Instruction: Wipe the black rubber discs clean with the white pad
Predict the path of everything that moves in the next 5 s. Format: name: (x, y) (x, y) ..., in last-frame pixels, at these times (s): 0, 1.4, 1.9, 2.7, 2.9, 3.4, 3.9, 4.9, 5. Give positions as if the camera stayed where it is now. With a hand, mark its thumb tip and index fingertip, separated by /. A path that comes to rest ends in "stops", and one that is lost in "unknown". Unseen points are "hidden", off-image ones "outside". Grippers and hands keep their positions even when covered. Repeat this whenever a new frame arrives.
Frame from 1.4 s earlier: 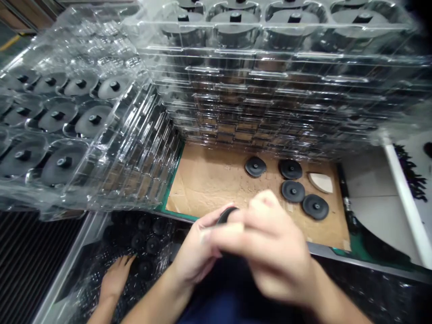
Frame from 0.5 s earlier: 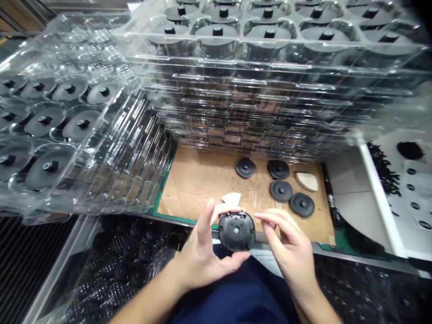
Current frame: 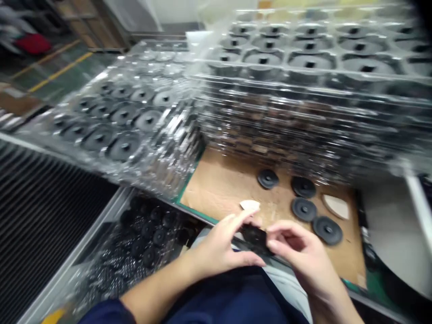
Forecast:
black rubber disc: hidden hidden outside (286, 234) (278, 229) (269, 224) (258, 220) (222, 222) (221, 213)
left hand: (265, 272)/(260, 213) (138, 236)/(140, 237) (253, 263)/(256, 272) (268, 201)/(306, 210) (253, 197)/(290, 199) (252, 201)/(269, 191) (244, 197)/(261, 190) (219, 215)/(240, 210) (219, 205)/(235, 203)
right hand: (268, 245)/(270, 236) (221, 224)/(213, 224) unknown

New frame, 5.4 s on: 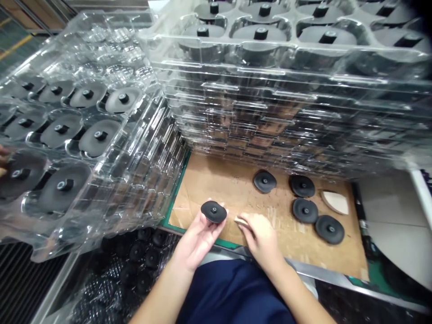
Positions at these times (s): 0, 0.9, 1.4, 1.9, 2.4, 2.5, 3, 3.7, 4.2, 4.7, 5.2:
black rubber disc: (213, 212) (283, 239) (301, 265) (280, 259) (241, 227) (236, 225) (242, 230) (252, 241) (281, 252) (266, 247) (244, 227)
white wedge-shaped pad: (241, 221) (270, 246) (306, 275) (254, 276) (253, 220) (252, 221) (233, 230) (249, 265) (290, 262) (282, 273) (269, 222)
left hand: (206, 211)/(211, 197) (301, 268)/(285, 231) (321, 294)/(296, 236) (298, 280)/(284, 240) (232, 230)/(236, 207) (227, 226)/(231, 203) (238, 233)/(234, 207) (264, 264)/(249, 213) (288, 268)/(269, 219) (274, 254)/(255, 211) (240, 233)/(230, 200)
right hand: (241, 224)/(236, 219) (308, 271)/(288, 248) (335, 287)/(315, 274) (316, 284)/(272, 269) (255, 227)/(254, 213) (252, 229)/(254, 214) (251, 231)/(237, 220) (267, 256)/(249, 246) (312, 276)/(294, 263) (318, 279)/(296, 266) (277, 225)/(272, 213)

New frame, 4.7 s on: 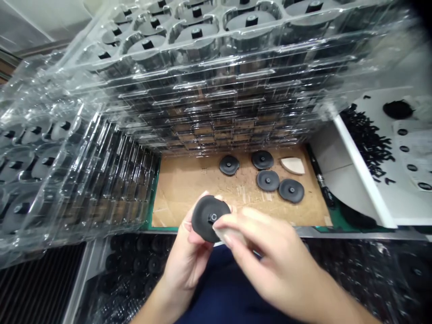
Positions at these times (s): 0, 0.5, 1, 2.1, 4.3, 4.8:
black rubber disc: (211, 219) (193, 208) (187, 204) (195, 206) (207, 248) (209, 243)
white wedge-shaped pad: (228, 236) (235, 202) (227, 200) (230, 199) (225, 218) (206, 222)
left hand: (212, 221)/(205, 192) (181, 211)/(184, 190) (185, 209)/(176, 189) (194, 209)/(188, 190) (198, 260)/(221, 224) unknown
right hand: (234, 228)/(219, 223) (235, 201)/(232, 192) (224, 207)/(221, 197) (229, 205)/(221, 202) (230, 234)/(217, 227) (210, 231)/(190, 238)

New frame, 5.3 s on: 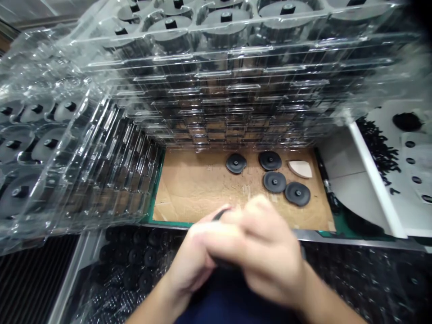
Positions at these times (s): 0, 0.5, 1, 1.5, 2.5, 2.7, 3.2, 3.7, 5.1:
black rubber disc: (225, 236) (213, 216) (219, 211) (219, 232) (228, 233) (229, 233) (250, 225) (266, 233) (215, 214)
white wedge-shaped pad: (238, 212) (246, 208) (242, 203) (236, 196) (205, 241) (250, 245) (294, 220) (277, 252) (248, 215)
left hand: (222, 249)/(228, 204) (203, 228)/(215, 195) (222, 235)/(225, 202) (212, 246)/(228, 205) unknown
right hand: (235, 225)/(207, 226) (245, 210)/(238, 201) (222, 235)/(203, 224) (245, 196)/(226, 193) (240, 239)/(214, 243) (258, 246)/(237, 236) (288, 227)/(278, 205) (292, 251)/(268, 243) (245, 214)/(237, 210)

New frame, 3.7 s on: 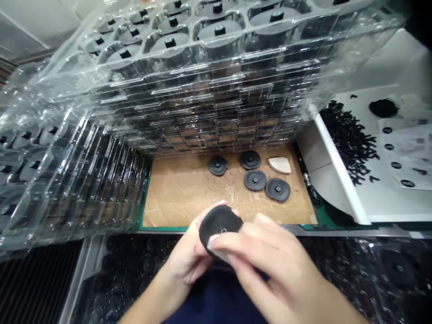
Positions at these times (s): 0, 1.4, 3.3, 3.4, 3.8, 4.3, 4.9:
black rubber disc: (221, 230) (184, 217) (179, 252) (179, 253) (172, 241) (181, 259) (172, 228)
white wedge-shaped pad: (219, 247) (219, 215) (151, 240) (158, 236) (219, 202) (148, 238) (215, 200)
left hand: (223, 241)/(228, 206) (187, 228)/(186, 199) (162, 249)/(200, 223) (162, 249)/(200, 223) (165, 250)/(188, 215) (174, 240)/(200, 219) (162, 246)/(173, 201)
right hand: (233, 245)/(213, 240) (216, 214)/(210, 211) (162, 235)/(151, 241) (167, 230)/(152, 237) (219, 207)/(213, 198) (179, 226)/(163, 230) (225, 214)/(218, 208)

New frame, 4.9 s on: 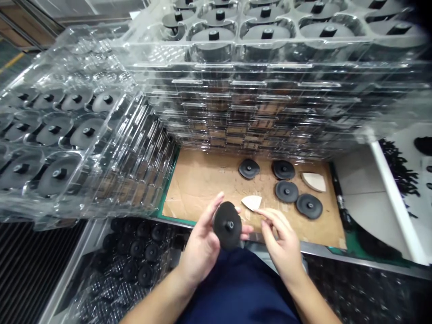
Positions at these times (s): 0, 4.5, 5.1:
black rubber disc: hidden (355, 223) (238, 233)
left hand: (222, 243)/(223, 197) (239, 237)/(242, 215) (234, 239)/(236, 215)
right hand: (262, 220)/(254, 212) (327, 249)/(344, 168) (249, 234)/(253, 205)

